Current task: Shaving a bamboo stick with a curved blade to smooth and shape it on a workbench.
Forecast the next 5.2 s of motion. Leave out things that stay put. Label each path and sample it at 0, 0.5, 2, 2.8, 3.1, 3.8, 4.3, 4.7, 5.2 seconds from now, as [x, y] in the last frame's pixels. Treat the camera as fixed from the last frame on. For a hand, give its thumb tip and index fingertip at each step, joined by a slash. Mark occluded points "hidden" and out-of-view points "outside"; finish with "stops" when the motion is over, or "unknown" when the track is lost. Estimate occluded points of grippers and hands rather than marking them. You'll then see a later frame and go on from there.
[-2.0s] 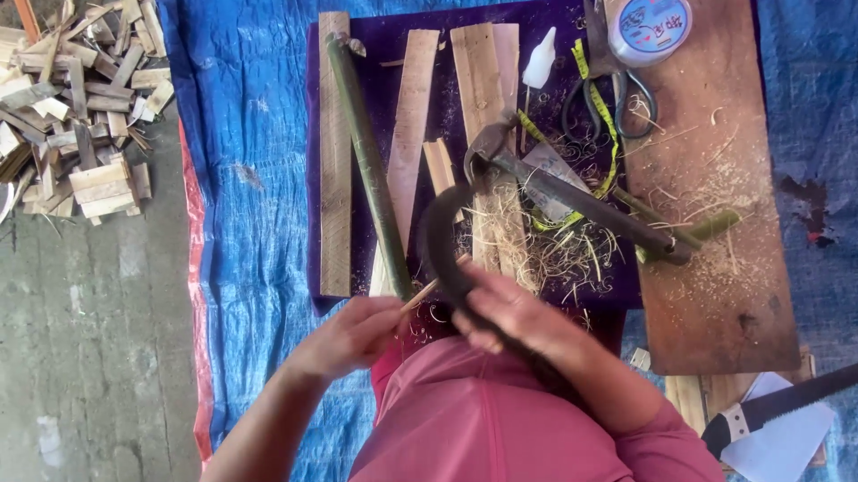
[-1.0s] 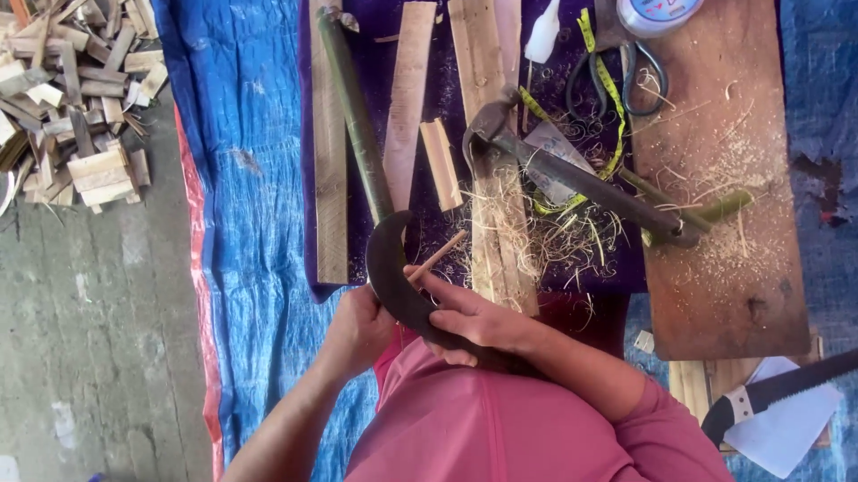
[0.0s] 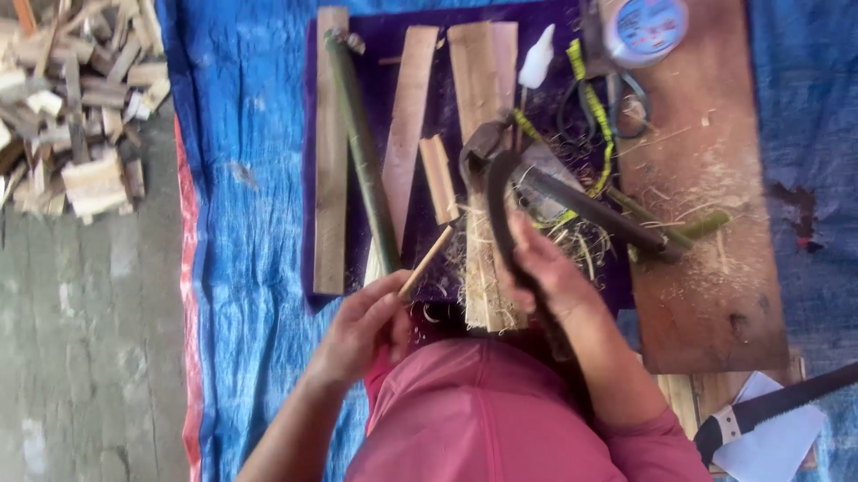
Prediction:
curved dark sickle blade: [509, 254] [610, 280] [534, 254] [465, 224] [475, 226] [569, 257] [452, 312] [441, 304] [469, 338]
thin bamboo stick: [425, 262] [529, 192] [512, 208] [706, 210] [702, 236] [555, 240] [464, 275] [423, 308] [507, 272]
left hand: [396, 299]/[421, 286] [514, 238]/[523, 217] [480, 239]/[513, 227] [698, 231]/[728, 227] [704, 262]/[724, 250] [522, 270]/[541, 282] [437, 290]/[438, 307] [411, 309]/[406, 336] [511, 266]/[509, 244]
right hand: [519, 242]/[505, 197] [618, 296]/[604, 246] [547, 264]/[536, 232] [524, 239]/[500, 264] [537, 234]/[512, 244] [578, 246]/[558, 214] [470, 334]/[455, 278] [457, 331]/[433, 301] [522, 373]/[461, 301]

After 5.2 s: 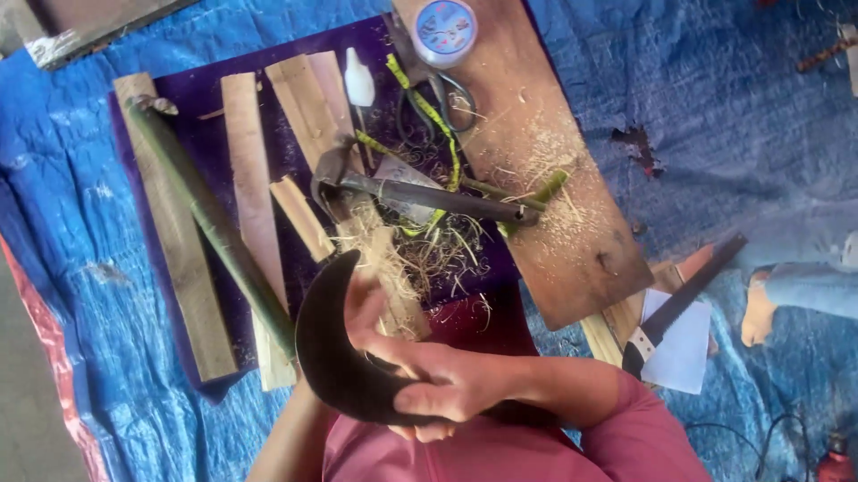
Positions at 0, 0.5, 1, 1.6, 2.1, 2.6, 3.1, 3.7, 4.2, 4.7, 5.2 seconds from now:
curved dark sickle blade: [346, 382] [434, 389] [429, 378] [424, 356] [348, 346] [321, 361] [330, 355] [335, 332] [362, 301] [308, 378] [311, 374]
thin bamboo stick: [387, 293] [453, 228] [523, 160] [466, 179] [402, 242] [330, 315] [308, 364] [308, 344] [321, 378] [335, 343] [330, 332]
short split bamboo strip: [503, 193] [519, 173] [535, 153] [510, 152] stops
left hand: [386, 288]/[377, 267] [482, 186]/[473, 185] [541, 172]/[554, 173] [452, 207]/[469, 213] [338, 331]/[359, 346] [314, 350]/[331, 374] [298, 382]/[320, 393] [293, 380]/[318, 389] [295, 399]/[313, 424] [307, 382]/[317, 406] [310, 370]/[311, 396]
right hand: [397, 399]/[336, 344] [498, 426]/[426, 368] [492, 419]/[427, 365] [471, 386]/[413, 352] [377, 357]/[351, 308] [345, 369]/[305, 336] [354, 358]/[323, 301] [353, 336]/[317, 289] [374, 319]/[344, 295] [344, 377]/[315, 379] [344, 381]/[306, 336]

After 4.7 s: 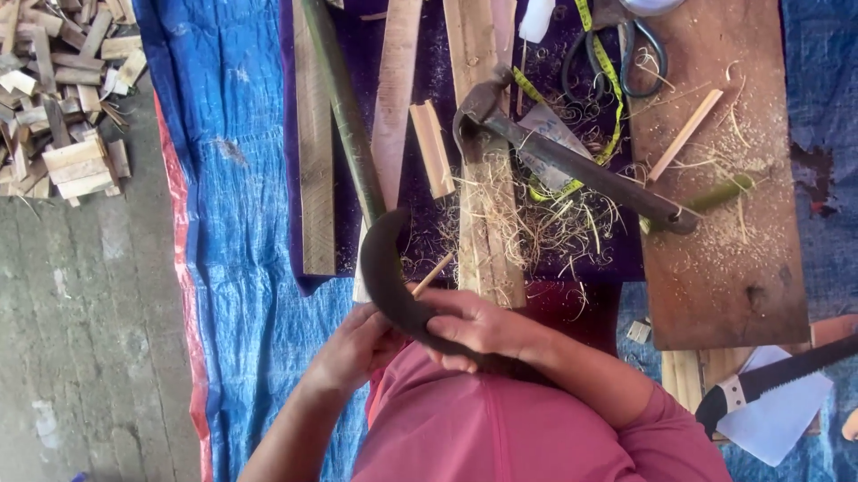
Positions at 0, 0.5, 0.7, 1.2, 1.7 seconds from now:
left hand: [391, 307]/[395, 331] [395, 296]/[390, 320] [399, 298]/[390, 322] [397, 304]/[394, 317] [388, 298]/[396, 313]
right hand: [435, 317]/[405, 308] [434, 321]/[406, 264] [431, 320]/[398, 285] [425, 323]/[393, 280] [428, 311]/[405, 261]

